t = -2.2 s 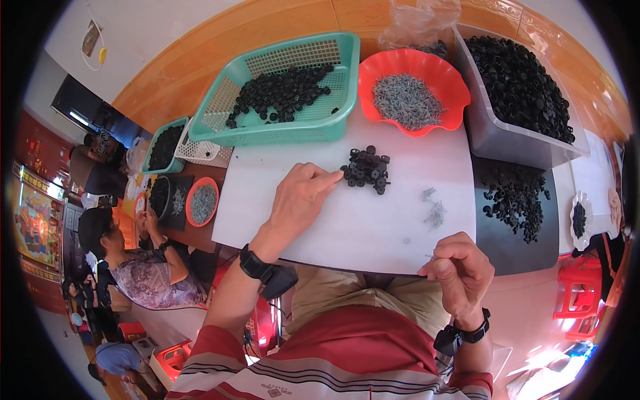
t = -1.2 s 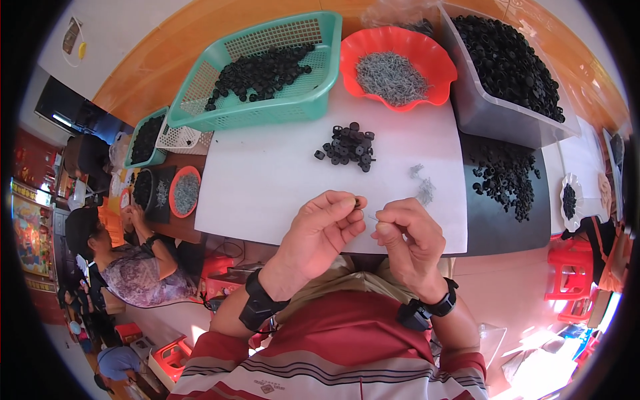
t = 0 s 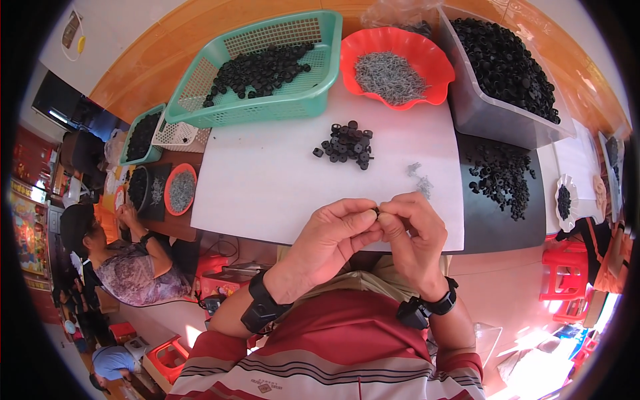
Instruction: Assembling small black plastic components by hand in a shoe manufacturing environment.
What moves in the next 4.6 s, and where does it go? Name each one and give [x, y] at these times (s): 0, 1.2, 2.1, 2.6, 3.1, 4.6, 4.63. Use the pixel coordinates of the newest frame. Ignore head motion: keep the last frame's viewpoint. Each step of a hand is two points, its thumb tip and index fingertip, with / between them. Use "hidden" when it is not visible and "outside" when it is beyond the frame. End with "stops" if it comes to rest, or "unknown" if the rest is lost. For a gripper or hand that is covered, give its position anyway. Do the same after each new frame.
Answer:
small black plastic ring: [376, 212] [383, 215] [389, 217] [393, 218] [398, 219] [383, 216] [381, 216]
black plastic cap: [318, 152] [318, 152] [318, 152] [322, 153] [320, 168] [342, 196] [342, 197]
left hand: [363, 215]/[374, 205] [367, 214]/[380, 202] [333, 181]/[327, 166] [319, 163]/[314, 154] [320, 176]/[320, 164] [330, 199]/[339, 188] [329, 199]/[339, 188]
right hand: [381, 218]/[381, 209] [377, 228]/[384, 206] [384, 220]/[394, 205] [389, 223]/[397, 209] [391, 225]/[401, 209] [378, 222]/[387, 205] [377, 222]/[386, 204]

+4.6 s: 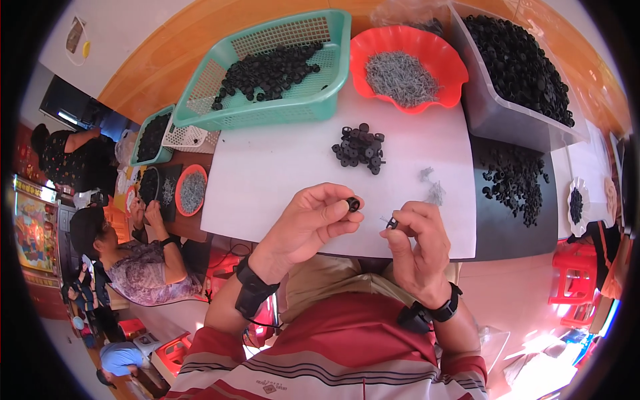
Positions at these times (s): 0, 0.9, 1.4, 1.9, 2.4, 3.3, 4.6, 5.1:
small black plastic ring: [392, 223] [373, 219] [375, 219] [379, 219] [382, 221] hidden hidden hidden
black plastic cap: [352, 204] [365, 214] [370, 215] [375, 215] [379, 219] [389, 224] hidden hidden
left hand: [339, 205]/[349, 194] [349, 213]/[362, 201] [355, 215]/[368, 203] [361, 214]/[373, 212] [369, 220]/[379, 212] [381, 230]/[389, 222] [333, 156]/[333, 144] [339, 161]/[338, 147]
right hand: [387, 229]/[396, 212] [371, 226]/[376, 208] [372, 224]/[377, 209] [376, 226]/[383, 209] [383, 228]/[386, 211] [384, 232]/[392, 225] [413, 217]/[418, 212] [394, 167]/[387, 155]

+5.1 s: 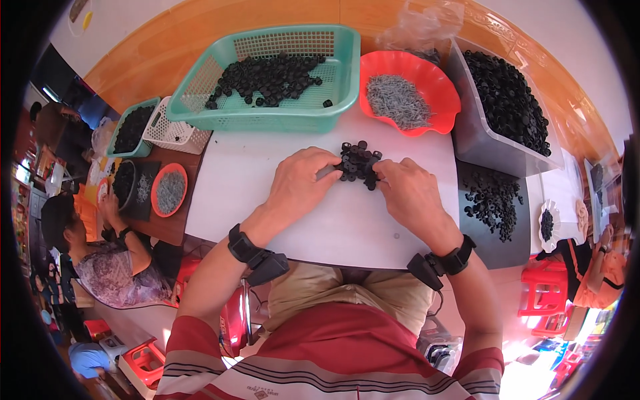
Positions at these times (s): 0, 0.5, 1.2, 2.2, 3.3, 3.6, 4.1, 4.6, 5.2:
small black plastic insert: hidden hidden [449, 210] [461, 230] hidden hidden hidden hidden hidden
left hand: [335, 174]/[335, 160] [336, 176]/[336, 163] [354, 194]/[359, 182] [355, 188]/[357, 183] [389, 260]/[393, 253] [390, 257]/[393, 246] [351, 213]/[353, 197] [356, 219]/[357, 207] [360, 221]/[360, 211]
right hand: [385, 183]/[381, 172] [392, 184]/[389, 177] [453, 216]/[458, 211] [464, 236]/[472, 234] [392, 269]/[398, 248] [430, 251]/[435, 246] [484, 211]/[487, 200] [390, 187]/[389, 173] [393, 186]/[386, 176]

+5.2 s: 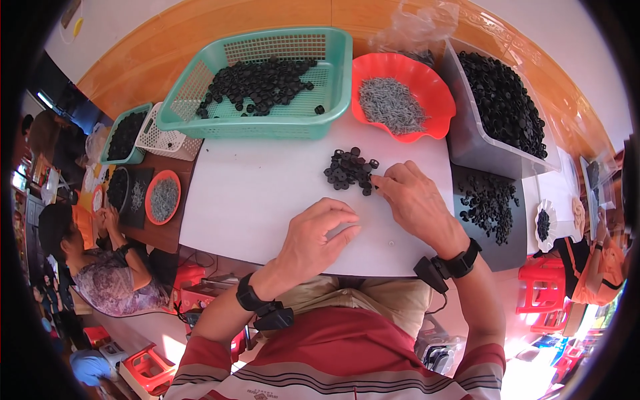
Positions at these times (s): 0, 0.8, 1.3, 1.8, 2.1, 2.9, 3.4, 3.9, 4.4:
small black plastic ring: hidden [378, 184] [367, 220] hidden hidden hidden hidden hidden hidden
left hand: [354, 231]/[354, 220] [354, 227]/[354, 212] [362, 222]/[368, 209] [358, 228]/[366, 218] [359, 230]/[366, 221] [365, 233]/[371, 224] [373, 231]/[377, 224] [391, 231]/[395, 228] [383, 227]/[395, 230]
right hand: [388, 193]/[381, 183] [386, 192]/[383, 179] [369, 233]/[372, 218] [430, 200]/[430, 191] [426, 199]/[420, 187] [425, 198]/[426, 193] [431, 207]/[430, 199] [416, 245]/[408, 229] [402, 243]/[401, 230]

